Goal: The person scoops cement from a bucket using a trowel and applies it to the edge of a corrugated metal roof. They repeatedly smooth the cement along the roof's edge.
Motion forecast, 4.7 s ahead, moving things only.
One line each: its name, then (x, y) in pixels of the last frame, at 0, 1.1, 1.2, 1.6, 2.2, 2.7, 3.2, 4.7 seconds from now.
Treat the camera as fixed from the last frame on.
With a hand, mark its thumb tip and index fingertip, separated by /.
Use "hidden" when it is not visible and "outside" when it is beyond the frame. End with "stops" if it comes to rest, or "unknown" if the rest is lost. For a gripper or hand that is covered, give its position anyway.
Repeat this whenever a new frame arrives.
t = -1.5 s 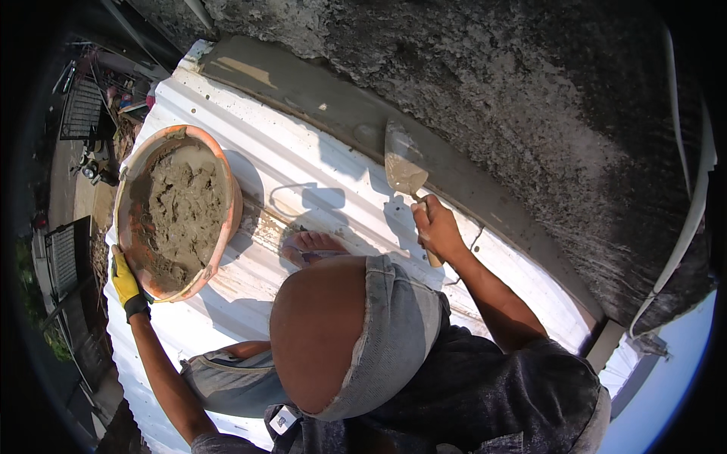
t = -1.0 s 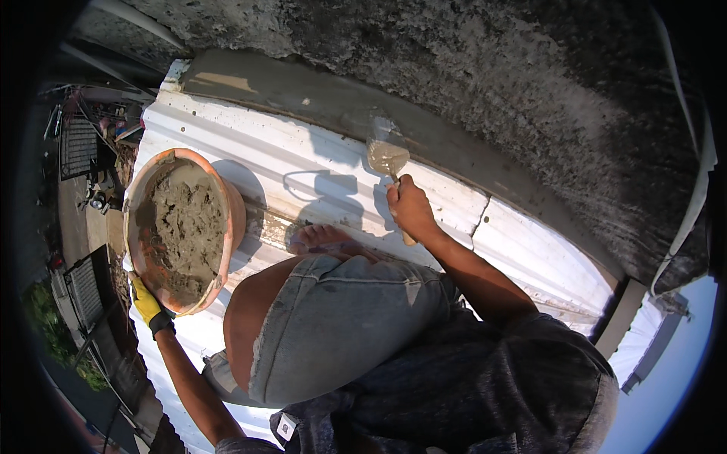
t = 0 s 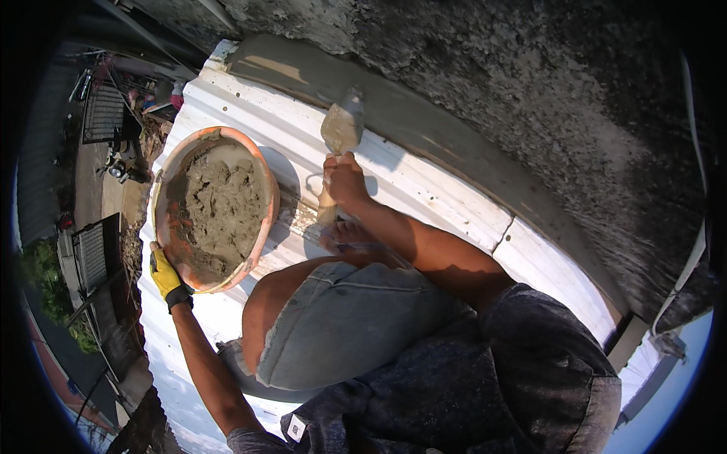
metal trowel with wooden handle: (340, 141) (307, 93) (326, 98) (396, 139) (463, 178) (239, 176) (215, 210) (293, 170)
left hand: (153, 243)/(165, 244) (155, 238)/(170, 248) (154, 239)/(169, 249) (152, 239)/(167, 247) (153, 241)/(165, 242) (161, 230)/(166, 232) (164, 223)/(175, 226) (147, 222)/(157, 220)
right hand: (325, 164)/(333, 164) (298, 116)/(315, 113) (315, 124)/(332, 121) (389, 162)/(402, 162) (465, 200)/(473, 202) (292, 143)/(273, 128) (235, 179)/(214, 175) (332, 179)/(325, 195)

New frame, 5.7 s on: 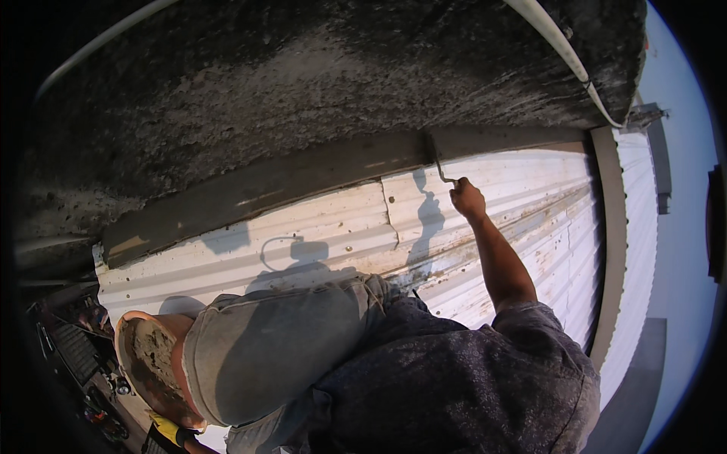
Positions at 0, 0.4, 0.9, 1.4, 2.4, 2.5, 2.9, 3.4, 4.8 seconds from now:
metal trowel with wooden handle: (440, 169) (425, 168) (402, 173) (370, 178) (277, 224) (246, 235) (160, 385) (184, 374) (400, 178)
left hand: (143, 389)/(144, 389) (152, 403)/(152, 403) (159, 409)/(158, 407) (160, 412)/(158, 409) (156, 407)/(163, 400) (145, 402)/(157, 396) (153, 403)/(163, 400) (150, 396)/(158, 395) (149, 404)/(152, 407)
right hand: (453, 190)/(459, 186) (430, 194)/(435, 184) (406, 198)/(414, 187) (373, 212)/(384, 195) (317, 242)/(313, 222) (281, 248)/(270, 227) (141, 356)/(136, 358) (173, 364)/(171, 358) (415, 198)/(422, 188)

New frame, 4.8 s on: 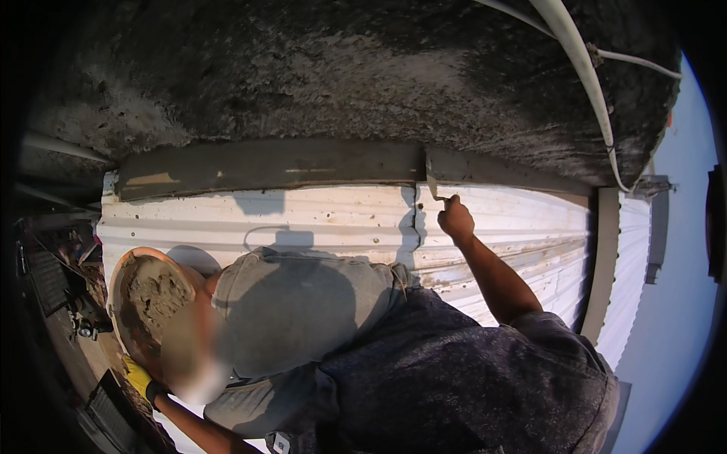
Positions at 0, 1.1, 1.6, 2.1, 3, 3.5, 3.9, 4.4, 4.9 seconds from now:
metal trowel with wooden handle: (434, 188) (369, 180) (327, 181) (316, 184) (434, 182) (478, 190) (433, 189) (374, 189) (445, 198)
right hand: (444, 209)/(450, 203) (362, 211)/(379, 197) (317, 218)/(334, 206) (338, 210)/(345, 197) (452, 199)/(456, 195) (485, 205)/(489, 204) (449, 209)/(453, 203) (399, 201)/(403, 194) (451, 217)/(457, 214)

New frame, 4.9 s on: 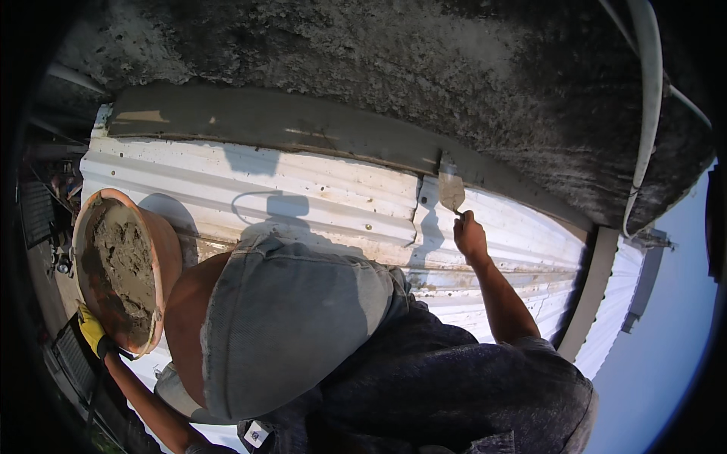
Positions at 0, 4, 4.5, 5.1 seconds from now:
metal trowel with wooden handle: (452, 196) (459, 198) (262, 158) (122, 293)
right hand: (454, 218)/(460, 217) (454, 208)/(454, 216) (276, 184)/(284, 176) (112, 264)/(112, 261)

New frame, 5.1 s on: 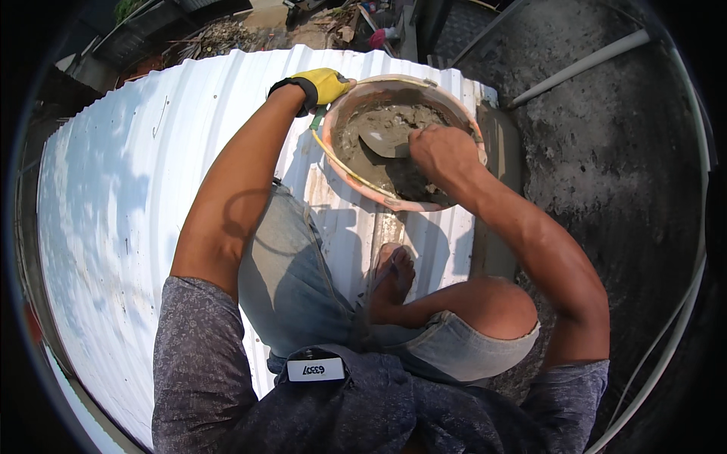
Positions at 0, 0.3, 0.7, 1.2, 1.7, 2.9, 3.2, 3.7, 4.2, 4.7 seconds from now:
metal trowel with wooden handle: (393, 142) (405, 180) (471, 188) (463, 377) (446, 369) (459, 335) (467, 298) (479, 223) (474, 300) (439, 406)
left hand: (357, 82)/(338, 95) (358, 81)/(339, 93) (365, 68)/(347, 81) (341, 42)/(332, 42) (340, 39)/(330, 33) (330, 40)/(328, 34) (331, 45)/(327, 40) (343, 49)/(330, 47) (335, 40)/(324, 39) (337, 35)/(329, 31)
right hand: (432, 146)/(429, 141) (431, 179)/(437, 179) (498, 207)/(484, 217) (451, 397)/(459, 399) (431, 389)/(434, 390) (438, 339)/(444, 346) (444, 299)/(449, 307) (458, 243)/(464, 245) (454, 317)/(458, 315) (423, 410)/(426, 413)

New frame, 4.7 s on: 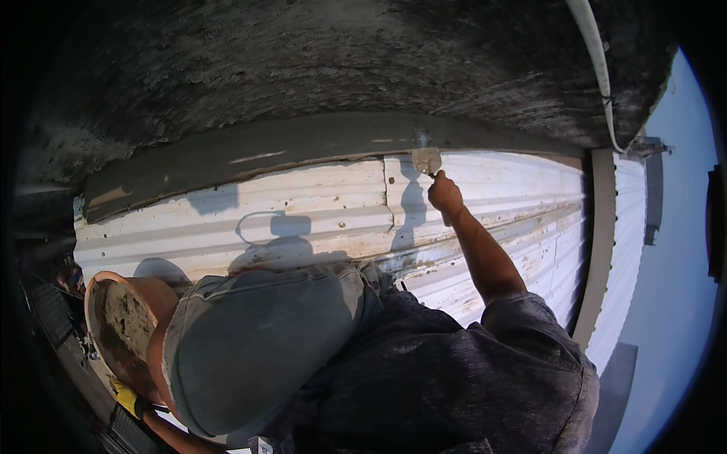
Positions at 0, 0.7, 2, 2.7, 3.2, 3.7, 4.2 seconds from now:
metal trowel with wooden handle: (428, 165) (420, 169) (388, 164) (310, 178) (176, 216) (186, 187) (287, 165)
right hand: (433, 186)/(438, 180) (421, 189)/(426, 188) (389, 188)/(395, 186) (313, 206)/(325, 197) (183, 243)/(195, 227) (211, 188)/(216, 174) (312, 172)/(321, 164)

